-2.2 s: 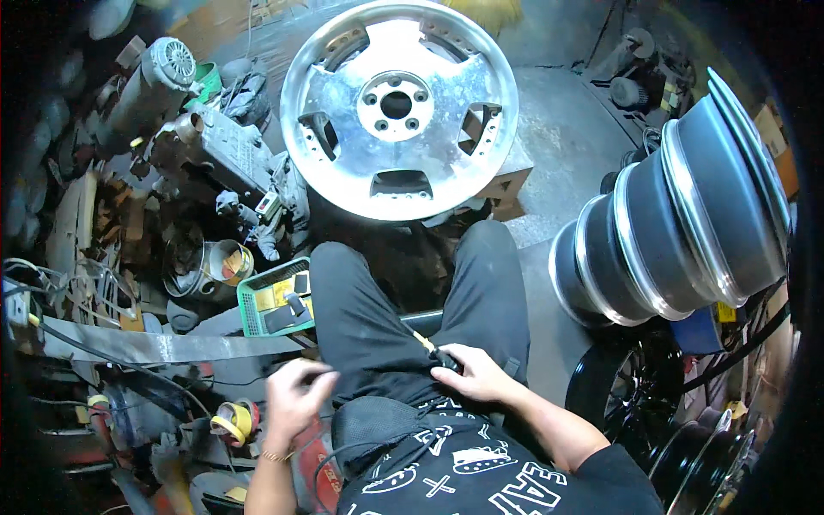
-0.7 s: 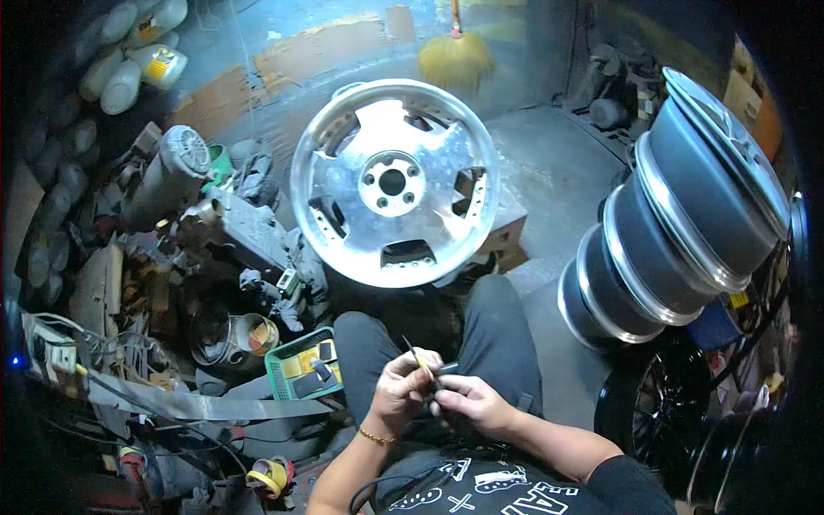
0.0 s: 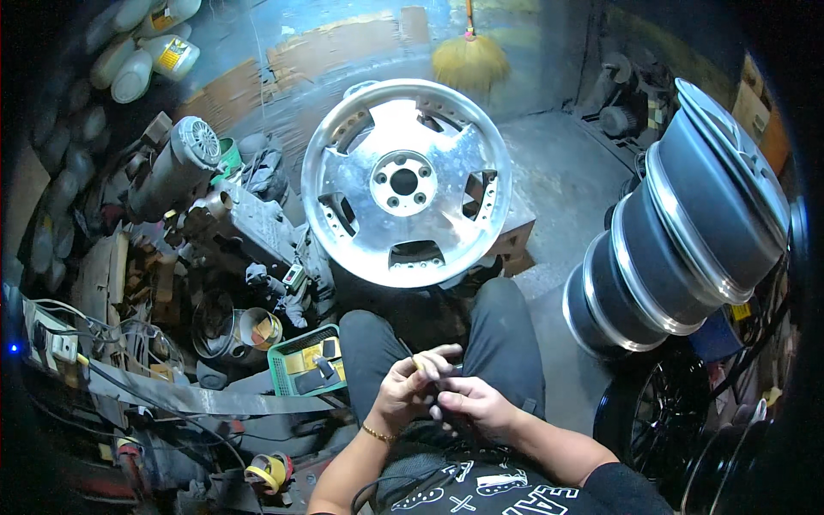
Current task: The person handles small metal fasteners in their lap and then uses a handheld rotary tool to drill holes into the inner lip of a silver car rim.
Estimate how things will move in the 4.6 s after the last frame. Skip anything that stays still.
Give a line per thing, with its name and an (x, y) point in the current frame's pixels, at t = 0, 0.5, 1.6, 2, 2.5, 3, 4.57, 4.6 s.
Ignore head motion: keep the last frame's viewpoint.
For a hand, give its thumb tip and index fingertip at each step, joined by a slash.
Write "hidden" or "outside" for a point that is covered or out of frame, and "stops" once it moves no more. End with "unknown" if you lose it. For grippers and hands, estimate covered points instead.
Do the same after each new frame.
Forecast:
black corded rotary tool: (445, 407) (455, 423) (455, 392) (442, 390) (447, 389) (441, 391) (445, 406) (447, 405)
left hand: (425, 374)/(436, 376) (421, 387)/(429, 395) (408, 360)/(423, 364) (409, 363)/(422, 364) (416, 361)/(418, 352) (411, 371)/(426, 367) (403, 367)/(423, 370) (408, 361)/(426, 364)
right hand: (443, 392)/(431, 395) (449, 400)/(426, 412) (438, 394)/(428, 393) (426, 393)/(428, 395) (430, 392)/(424, 376) (426, 390)/(421, 385) (436, 387)/(417, 401) (437, 384)/(419, 395)

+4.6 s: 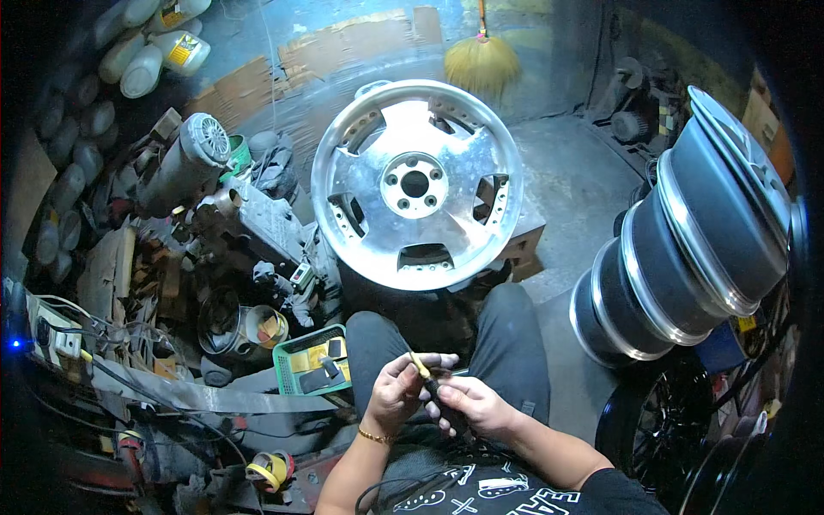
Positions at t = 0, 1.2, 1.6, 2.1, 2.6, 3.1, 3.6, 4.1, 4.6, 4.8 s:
black corded rotary tool: (448, 412) (450, 398) (461, 432) (455, 383) (443, 388) (461, 379) (457, 370) (450, 339) (454, 341) (447, 351)
left hand: (409, 367)/(427, 370) (422, 366)/(428, 362) (421, 395)/(440, 391) (409, 345)/(414, 337) (410, 354)/(407, 347) (336, 426)/(334, 426) (332, 394)/(329, 396) (417, 375)/(414, 359) (417, 383)/(413, 368) (410, 391)/(402, 375)
right hand: (438, 391)/(420, 402) (437, 400)/(435, 388) (452, 402)/(428, 420) (446, 393)/(440, 379) (443, 403)/(435, 392) (455, 375)/(448, 367) (453, 369)/(451, 358) (477, 320)/(467, 316) (467, 331)/(466, 321) (455, 343)/(456, 330)

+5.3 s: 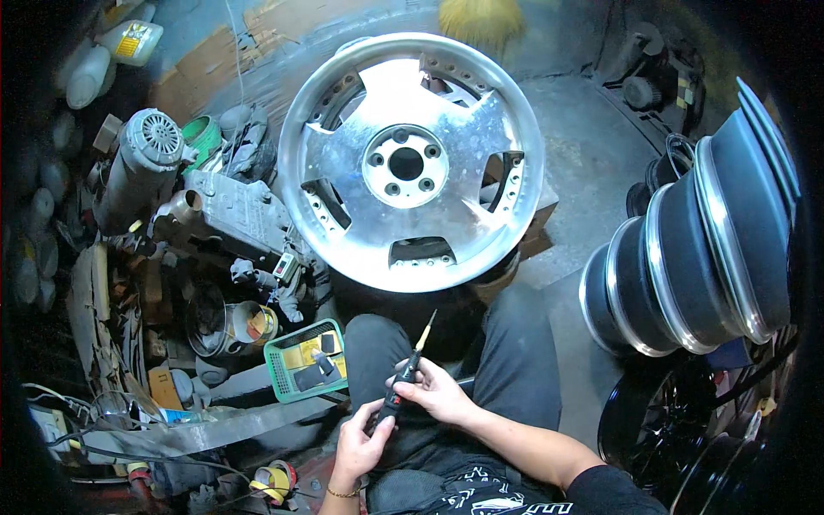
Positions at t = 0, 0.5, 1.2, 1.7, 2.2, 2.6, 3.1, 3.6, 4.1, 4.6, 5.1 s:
black corded rotary tool: (398, 388) (396, 384) (381, 378) (393, 362) (381, 350) (350, 348) (350, 362) (326, 381) (354, 349) (369, 350) (370, 340)
left hand: (393, 421)/(385, 406) (391, 414)/(386, 407) (378, 417)/(375, 400) (384, 393)/(380, 382) (377, 377)/(373, 362) (346, 378)/(342, 359) (419, 444)/(417, 427) (377, 508)/(373, 507) (410, 394)/(393, 399) (407, 337)/(357, 304) (390, 317)/(378, 302)
right hand: (397, 385)/(394, 369) (392, 385)/(389, 371) (378, 381)/(371, 366) (395, 359)/(386, 352) (382, 338)/(380, 334) (350, 339)/(347, 339) (351, 349)/(343, 346) (327, 363)/(320, 362) (364, 323)/(354, 326) (376, 322)/(376, 328) (373, 315)/(380, 330)

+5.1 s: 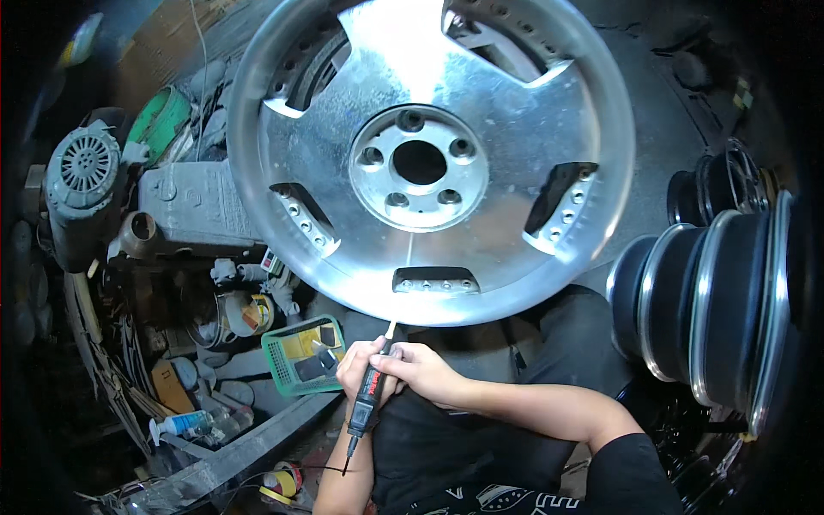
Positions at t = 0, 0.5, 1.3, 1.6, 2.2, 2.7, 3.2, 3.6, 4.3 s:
black corded rotary tool: (371, 388) (379, 375) (376, 369) stops
left hand: (396, 355)/(381, 339) (398, 343)/(385, 329) (393, 333)/(382, 326) (394, 333)/(384, 325) (392, 333)/(382, 326) (396, 328)/(383, 322) stops
right hand: (375, 360)/(383, 373) (383, 360)/(402, 363) (381, 349)/(403, 354) (382, 348)/(403, 354) (380, 345)/(400, 354) (384, 338)/(385, 353) (383, 338)/(380, 351) (383, 338)/(382, 352) (384, 338)/(391, 353)

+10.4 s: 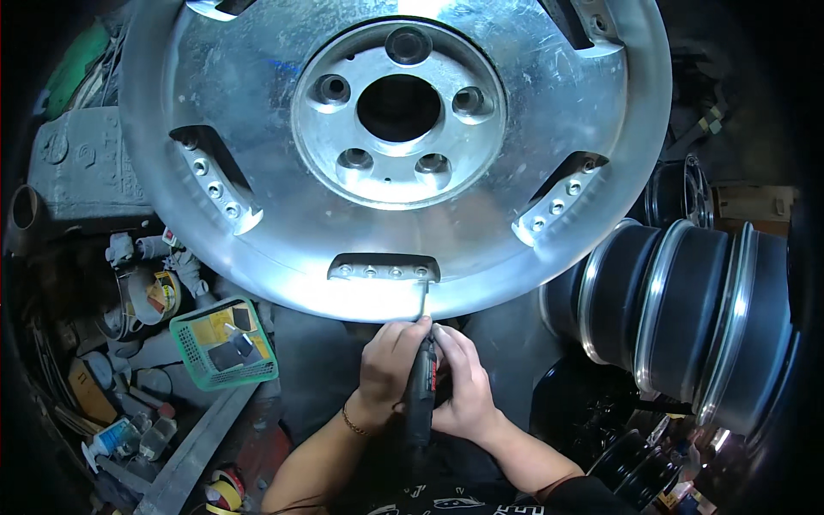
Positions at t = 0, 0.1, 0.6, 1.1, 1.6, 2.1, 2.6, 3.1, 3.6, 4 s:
black corded rotary tool: (422, 384) (428, 385) (434, 381) (435, 382) (443, 380) (453, 376) (464, 372) stops
left hand: (432, 341)/(428, 319) (433, 343)/(433, 321) (436, 342)/(437, 317) (438, 345)/(433, 317) (436, 343)/(436, 319) (436, 345)/(440, 309) (440, 346)/(446, 309) stops
right hand: (402, 404)/(440, 331) (397, 404)/(441, 327) (398, 397)/(444, 319) (398, 397)/(440, 316) (404, 392)/(446, 318) (411, 387)/(452, 324) (424, 373)/(462, 322) (426, 366)/(464, 319) (422, 370)/(462, 326) (428, 366)/(461, 328)

